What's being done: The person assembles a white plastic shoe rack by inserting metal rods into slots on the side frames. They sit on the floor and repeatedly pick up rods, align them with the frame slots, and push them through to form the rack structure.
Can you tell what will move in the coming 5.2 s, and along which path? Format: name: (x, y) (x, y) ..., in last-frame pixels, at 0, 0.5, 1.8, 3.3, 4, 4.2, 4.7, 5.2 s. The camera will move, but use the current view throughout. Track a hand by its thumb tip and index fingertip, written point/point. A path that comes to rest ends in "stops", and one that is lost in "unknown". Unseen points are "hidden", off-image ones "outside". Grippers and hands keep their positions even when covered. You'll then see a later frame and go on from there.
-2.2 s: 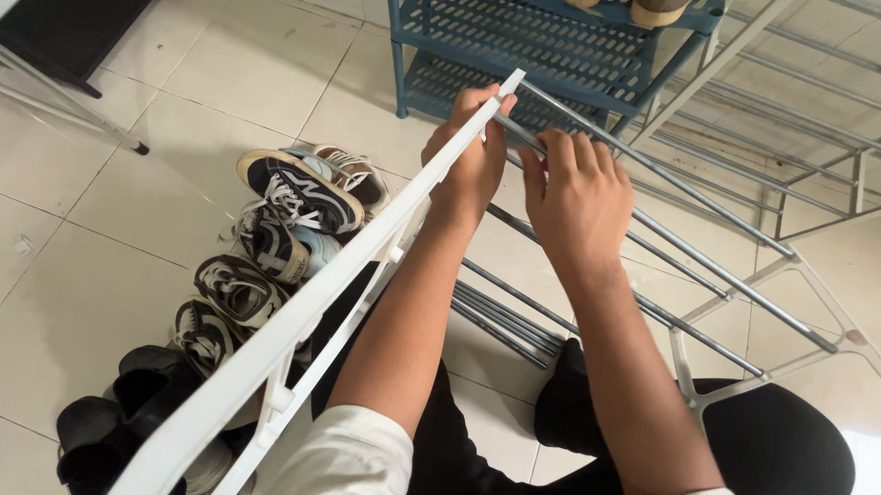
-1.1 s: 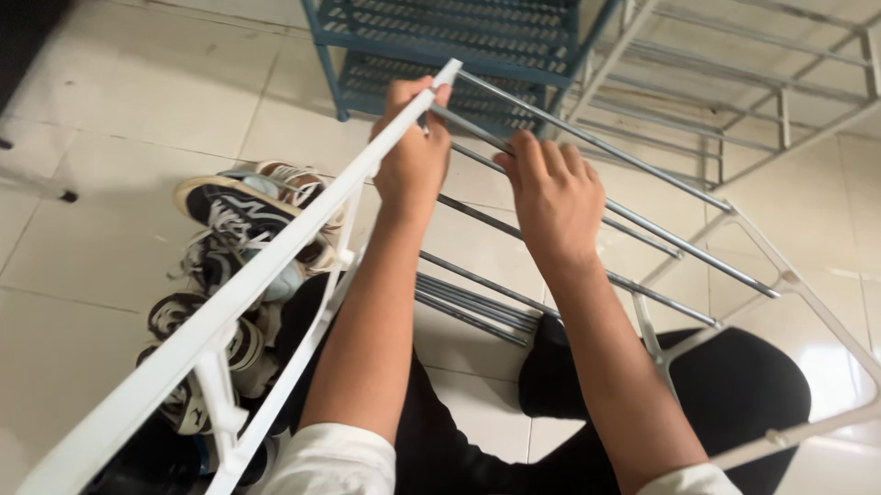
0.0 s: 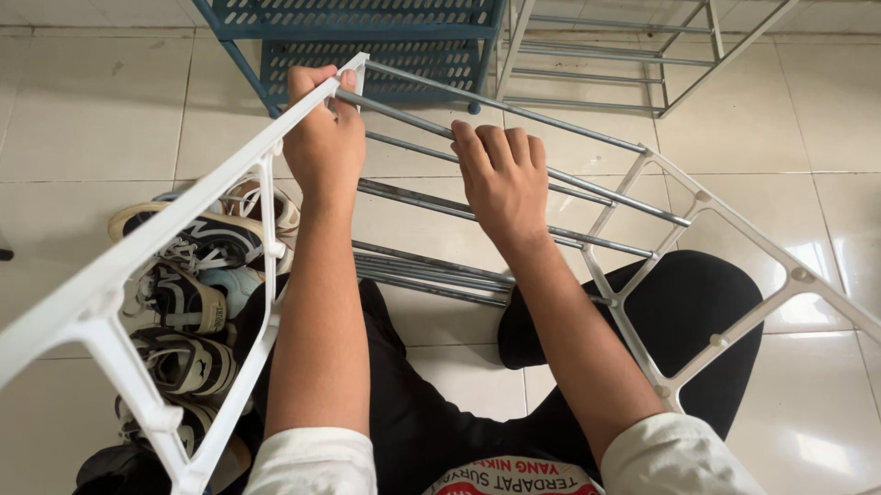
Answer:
white plastic shoe rack: (461, 213) (461, 215) (458, 214) (450, 157) (429, 161) (420, 158) (433, 150) (429, 153)
gray metal rod: (512, 158) (520, 164) (509, 139) (436, 67) (415, 62) (409, 65) (419, 64) (407, 68)
left hand: (350, 75)/(332, 77) (355, 82)/(339, 86) (344, 81)/(326, 69) (417, 138)/(332, 104) (723, 15)/(640, 43) (726, 2)/(632, 38) (720, 10)/(637, 8) (680, 16)/(612, 8)
right hand: (456, 142)/(460, 121) (453, 128)/(448, 139) (476, 132)/(490, 143) (695, 56)/(678, 56) (706, 25)/outside (703, 20)/outside (709, 25)/outside (672, 28)/outside

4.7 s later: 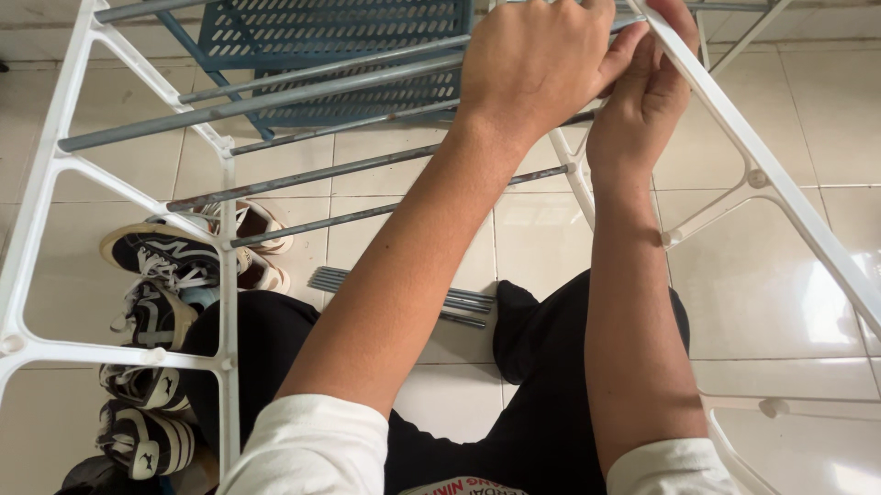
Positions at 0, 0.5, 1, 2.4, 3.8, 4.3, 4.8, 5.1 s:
white plastic shoe rack: (385, 162) (384, 165) (378, 165) (431, 167) (408, 183) (446, 189) (484, 189) (481, 187)
gray metal rod: (358, 83) (350, 86) (334, 82) (359, 91) (359, 98) (452, 90) (471, 107) (465, 107)
left hand: (646, 24)/(570, 22) (612, 29)/(549, 23) (604, 23)/(534, 32) (281, 149)/(252, 158) (152, 136)/(107, 122) (273, 150)/(220, 145) (349, 138)/(288, 141) (342, 135)/(282, 139)
right hand: (650, 36)/(648, 11) (617, 40)/(625, 7) (604, 35)/(607, 5) (584, 35)/(588, 43) (591, 51)/(590, 77) (638, 56)/(692, 21) (672, 49)/(673, 53) (644, 55)/(659, 60)

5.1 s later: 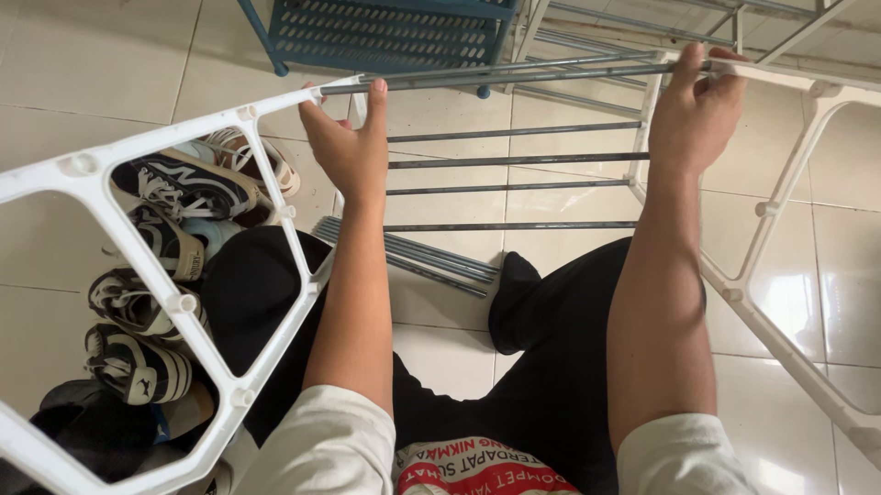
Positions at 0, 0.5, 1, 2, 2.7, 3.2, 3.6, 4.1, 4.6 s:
white plastic shoe rack: (512, 162) (516, 160) (512, 160) (462, 191) (447, 195) (440, 201) (444, 194) (433, 182) (456, 151)
gray metal rod: (509, 78) (507, 73) (509, 72) (451, 133) (440, 147) (441, 152) (443, 149) (438, 135) (455, 113)
left hand: (380, 89)/(312, 86) (376, 76)/(294, 70) (365, 79)/(280, 71) (353, 150)/(286, 133) (359, 144)/(317, 117) (362, 155)/(334, 122) (376, 184)/(359, 164) (365, 180)/(351, 162) (356, 237)/(347, 233)
right hand: (693, 50)/(703, 58) (703, 51)/(706, 48) (707, 40)/(730, 39) (563, 149)/(607, 110) (524, 169)/(562, 144) (511, 181)/(552, 155) (423, 210)/(425, 177) (417, 218)/(415, 190) (411, 254)/(411, 249)

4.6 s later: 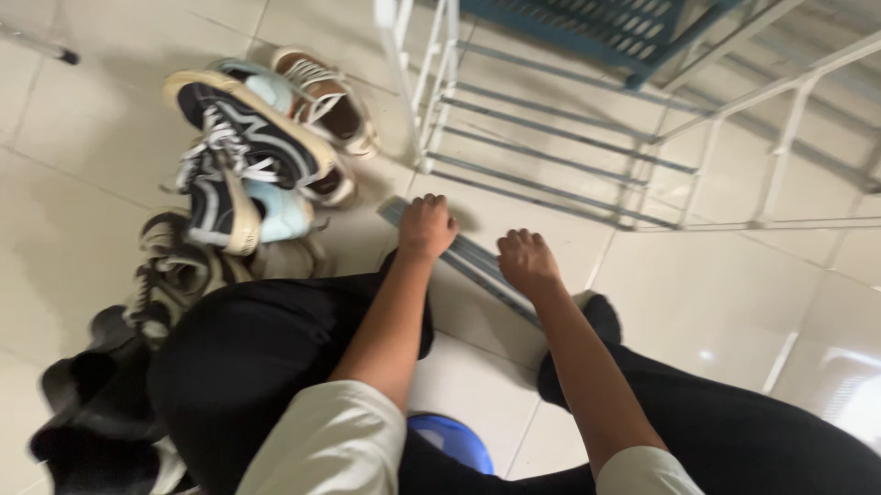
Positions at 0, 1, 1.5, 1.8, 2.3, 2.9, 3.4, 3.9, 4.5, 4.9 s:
white plastic shoe rack: (564, 133) (564, 133) (564, 133) (564, 133) (588, 127) (590, 141) (589, 140) (591, 134) (596, 130) (601, 139)
gray metal rod: hidden (519, 242) (756, 265) (769, 256) (707, 200) (650, 188) (636, 194) (622, 202) (648, 188) (635, 190)
left hand: (449, 219)/(439, 212) (457, 256)/(456, 230) (465, 214)/(460, 195) (419, 201)/(404, 177) (454, 149)/(425, 112) (453, 138)/(442, 132) (451, 139)/(439, 136) (450, 138)/(442, 129) (453, 132)/(438, 131) (457, 131)/(436, 133)
right hand: (504, 252)/(505, 245) (513, 247)/(518, 241) (717, 283)/(687, 234) (686, 254)/(683, 223) (649, 196)/(649, 173) (621, 186)/(615, 170) (617, 199)/(608, 182) (606, 196)/(591, 180) (593, 178)/(605, 172) (596, 179)/(601, 179)

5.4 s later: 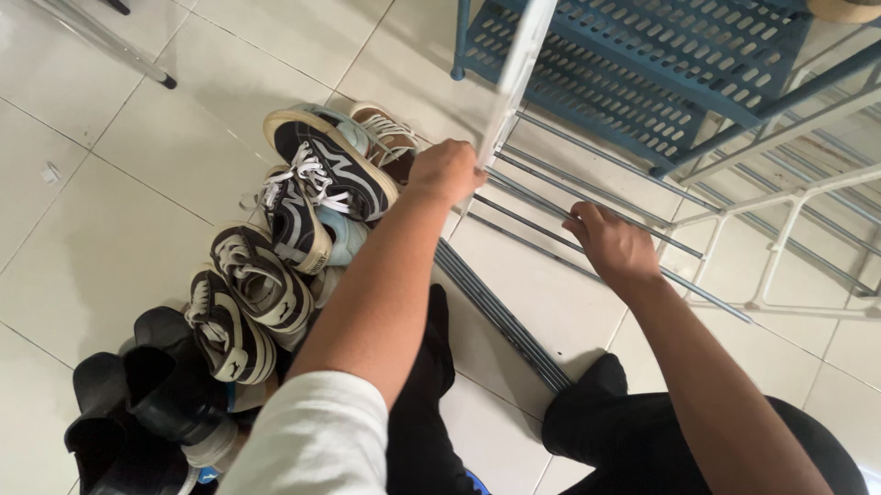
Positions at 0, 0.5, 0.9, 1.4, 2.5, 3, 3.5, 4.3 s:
white plastic shoe rack: (603, 203) (598, 204) (595, 204) (589, 204) (594, 216) (605, 210) (612, 209) (616, 219)
gray metal rod: (617, 247) (611, 239) (596, 244) (590, 251) (594, 257) (623, 264) (620, 244) (617, 262)
left hand: (484, 180)/(468, 181) (479, 170)/(462, 167) (472, 165)/(461, 163) (464, 170)/(450, 169) (468, 174)/(452, 177) (491, 183)/(474, 198) (489, 174)/(477, 167) (485, 187)/(474, 184)
right hand: (566, 225)/(579, 217) (545, 206)/(560, 210) (535, 197)/(545, 220) (512, 191)/(523, 213) (496, 181)/(506, 193) (523, 188)/(525, 209) (527, 186)/(535, 186) (525, 193)/(535, 224)

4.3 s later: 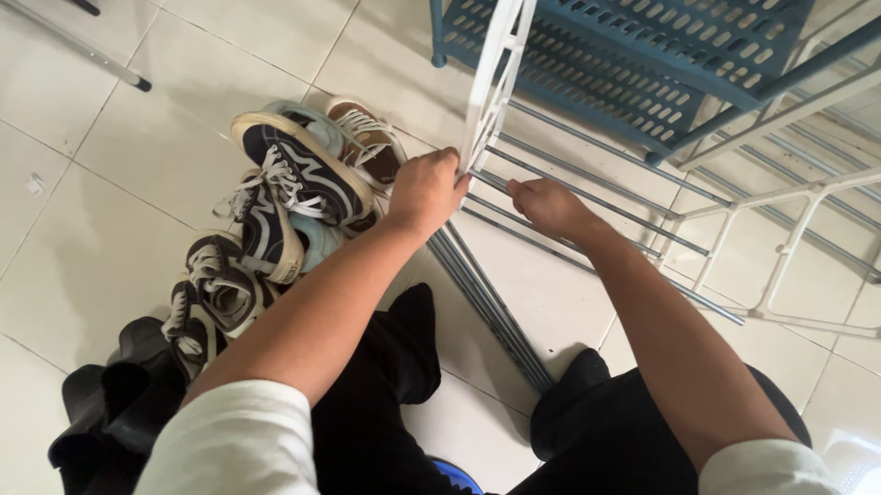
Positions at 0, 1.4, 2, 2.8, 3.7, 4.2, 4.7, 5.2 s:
gray metal rod: (606, 247) (634, 239) (615, 252) (610, 254) (607, 247) (605, 250) (609, 253) (612, 239)
left hand: (465, 180)/(453, 177) (483, 184)/(466, 175) (481, 182)/(465, 169) (480, 174)/(460, 166) (478, 174)/(459, 172) (476, 173)/(460, 171) (487, 180)/(466, 173) (474, 200)/(437, 218)
right hand: (507, 182)/(521, 213) (503, 185)/(518, 183) (497, 164)/(507, 191) (492, 163)/(505, 192) (488, 169)/(497, 176) (489, 165)/(495, 180) (501, 167)/(504, 191) (620, 247)/(622, 239)

